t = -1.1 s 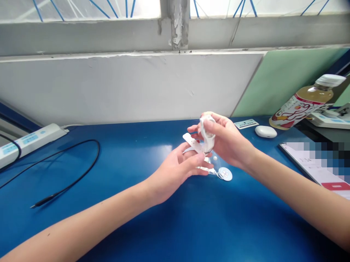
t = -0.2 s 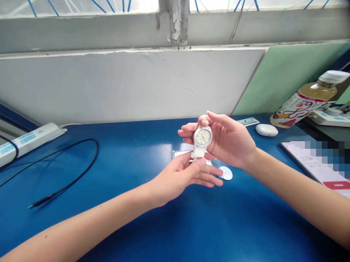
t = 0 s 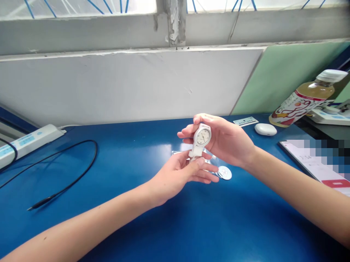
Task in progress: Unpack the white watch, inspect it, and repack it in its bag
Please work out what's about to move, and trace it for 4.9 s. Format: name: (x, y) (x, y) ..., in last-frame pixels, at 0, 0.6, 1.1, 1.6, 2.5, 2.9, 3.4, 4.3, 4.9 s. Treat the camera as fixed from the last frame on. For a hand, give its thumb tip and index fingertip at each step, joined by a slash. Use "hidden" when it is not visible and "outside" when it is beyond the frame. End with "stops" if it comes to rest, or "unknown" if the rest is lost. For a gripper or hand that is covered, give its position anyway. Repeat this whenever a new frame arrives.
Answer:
white wristwatch: (202, 138) (204, 146) (218, 167) (220, 152) (216, 159) (214, 159) (213, 160) hidden hidden
left hand: (209, 156)/(212, 159) (196, 157)/(206, 148) (199, 173)/(221, 159) (197, 173)/(197, 141) (197, 171)/(200, 149) (198, 172)/(200, 153) (197, 174)/(198, 155) (201, 184)/(200, 153) (201, 186)/(200, 154)
right hand: (200, 119)/(199, 126) (230, 152)/(219, 135) (222, 175)/(214, 163) (227, 153)/(222, 147) (223, 162)/(219, 159) (222, 162)/(218, 158) (220, 163)/(218, 159) (222, 170)/(210, 154) (218, 173)/(209, 160)

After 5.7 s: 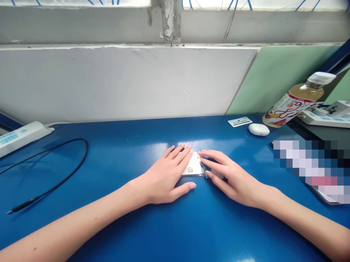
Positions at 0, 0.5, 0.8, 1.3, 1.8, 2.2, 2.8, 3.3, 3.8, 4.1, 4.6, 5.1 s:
white wristwatch: hidden hidden hidden hidden (218, 149) (205, 156) (208, 165) (208, 166) (208, 166) (208, 166) (204, 164) (202, 165)
clear plastic bag with white card and round tag: (192, 164) (192, 164) (192, 165) (196, 167) (206, 159) (199, 163) (209, 175) (209, 173) (209, 173) (209, 173) (205, 173) (203, 173)
left hand: (195, 187)/(195, 154) (193, 184)/(195, 155) (191, 179)/(196, 156) (192, 180)/(200, 154) (192, 186)/(199, 152) (190, 182)/(194, 145) (191, 192)/(203, 167) (190, 182)/(200, 173) (188, 173)/(195, 172) (188, 175)/(195, 168) (197, 197)/(195, 152) (194, 194)/(194, 152)
right hand: (210, 173)/(197, 162) (209, 174)/(196, 163) (205, 182)/(194, 171) (213, 167)/(199, 156) (227, 148)/(220, 145) (217, 149)/(206, 146) (219, 155)/(207, 149) (214, 185)/(203, 152) (214, 184)/(202, 151) (217, 183)/(206, 146) (212, 180)/(203, 147) (217, 188)/(206, 149)

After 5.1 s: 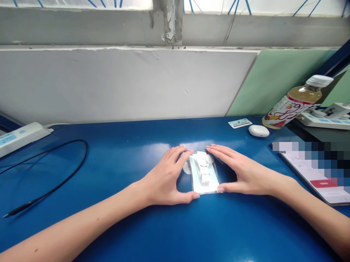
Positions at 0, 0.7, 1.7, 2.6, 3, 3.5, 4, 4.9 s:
clear plastic bag with white card and round tag: (204, 174) (203, 174) (197, 168) stops
left hand: (195, 196)/(195, 153) (198, 194)/(194, 152) (196, 187)/(188, 154) (189, 189)/(187, 155) (187, 175)/(189, 157) (186, 178)/(187, 137) (186, 181)/(188, 153) (188, 183)/(186, 156)
right hand: (218, 189)/(207, 150) (217, 189)/(207, 149) (216, 178)/(208, 153) (220, 164)/(209, 153) (223, 167)/(206, 164) (218, 158)/(211, 151) (217, 169)/(209, 152) (214, 174)/(206, 153)

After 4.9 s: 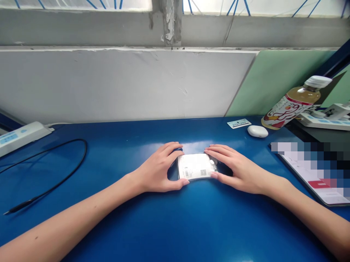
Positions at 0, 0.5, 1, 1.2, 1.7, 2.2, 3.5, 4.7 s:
white wristwatch: hidden hidden hidden hidden hidden hidden (215, 164) (218, 157)
left hand: (186, 183)/(184, 156) (185, 183)/(187, 154) (185, 184)/(188, 157) (185, 183)/(189, 158) (185, 183)/(189, 158) (183, 180)/(188, 156) (185, 176)/(189, 157) (183, 175)/(186, 160)
right hand: (212, 174)/(204, 153) (206, 172)/(198, 156) (215, 165)/(197, 155) (216, 165)/(197, 155) (214, 163)/(198, 157) (220, 160)/(209, 162) (211, 169)/(206, 163) (223, 162)/(215, 156)

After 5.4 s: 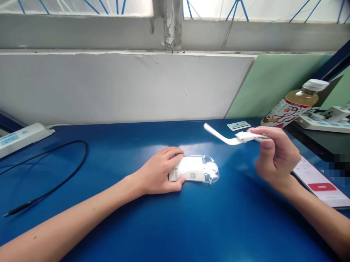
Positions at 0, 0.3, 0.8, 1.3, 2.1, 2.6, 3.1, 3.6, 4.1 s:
white wristwatch: (246, 137) (230, 152) (243, 144) (234, 153) (206, 128) (192, 138) (190, 139) (189, 135) (189, 145)
left hand: (183, 178)/(188, 160) (183, 181)/(187, 164) (184, 184)/(188, 158) (198, 191)/(198, 147) (192, 161)/(204, 172) (202, 159)/(214, 171) (199, 162)/(213, 174) (196, 154)/(197, 161) (207, 172)/(221, 186)
right hand: (264, 141)/(252, 131) (242, 157)/(236, 146) (255, 149)/(253, 135) (243, 157)/(241, 144) (188, 126)/(203, 131) (190, 113)/(179, 125) (185, 125)/(171, 127) (188, 116)/(180, 122) (180, 131)/(164, 133)

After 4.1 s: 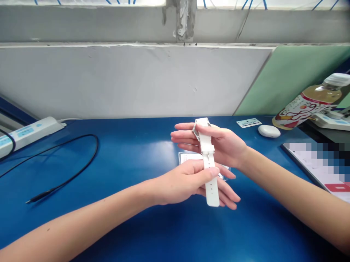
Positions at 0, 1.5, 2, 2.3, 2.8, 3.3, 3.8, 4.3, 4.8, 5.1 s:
white wristwatch: (204, 138) (205, 132) (204, 136) (205, 136) (198, 127) (215, 163) (228, 155) (226, 155) (221, 158) (220, 159)
clear plastic bag with white card and round tag: (200, 164) (200, 164) (200, 164) (200, 164) (200, 164) (200, 164) (207, 166) (205, 162) stops
left hand: (224, 167)/(238, 180) (214, 150)/(218, 158) (218, 154)/(225, 164) (213, 152)/(221, 163) (198, 142)/(200, 142) (203, 167)/(216, 160) (205, 176)/(207, 155) (203, 170)/(206, 154) stops
right hand: (195, 125)/(178, 126) (204, 113)/(193, 122) (210, 104)/(184, 119) (213, 103)/(186, 120) (229, 130)/(219, 119) (229, 168)/(223, 164) (233, 156)/(230, 153) (234, 156)/(227, 154) (227, 165)/(216, 158) (233, 162)/(223, 157)

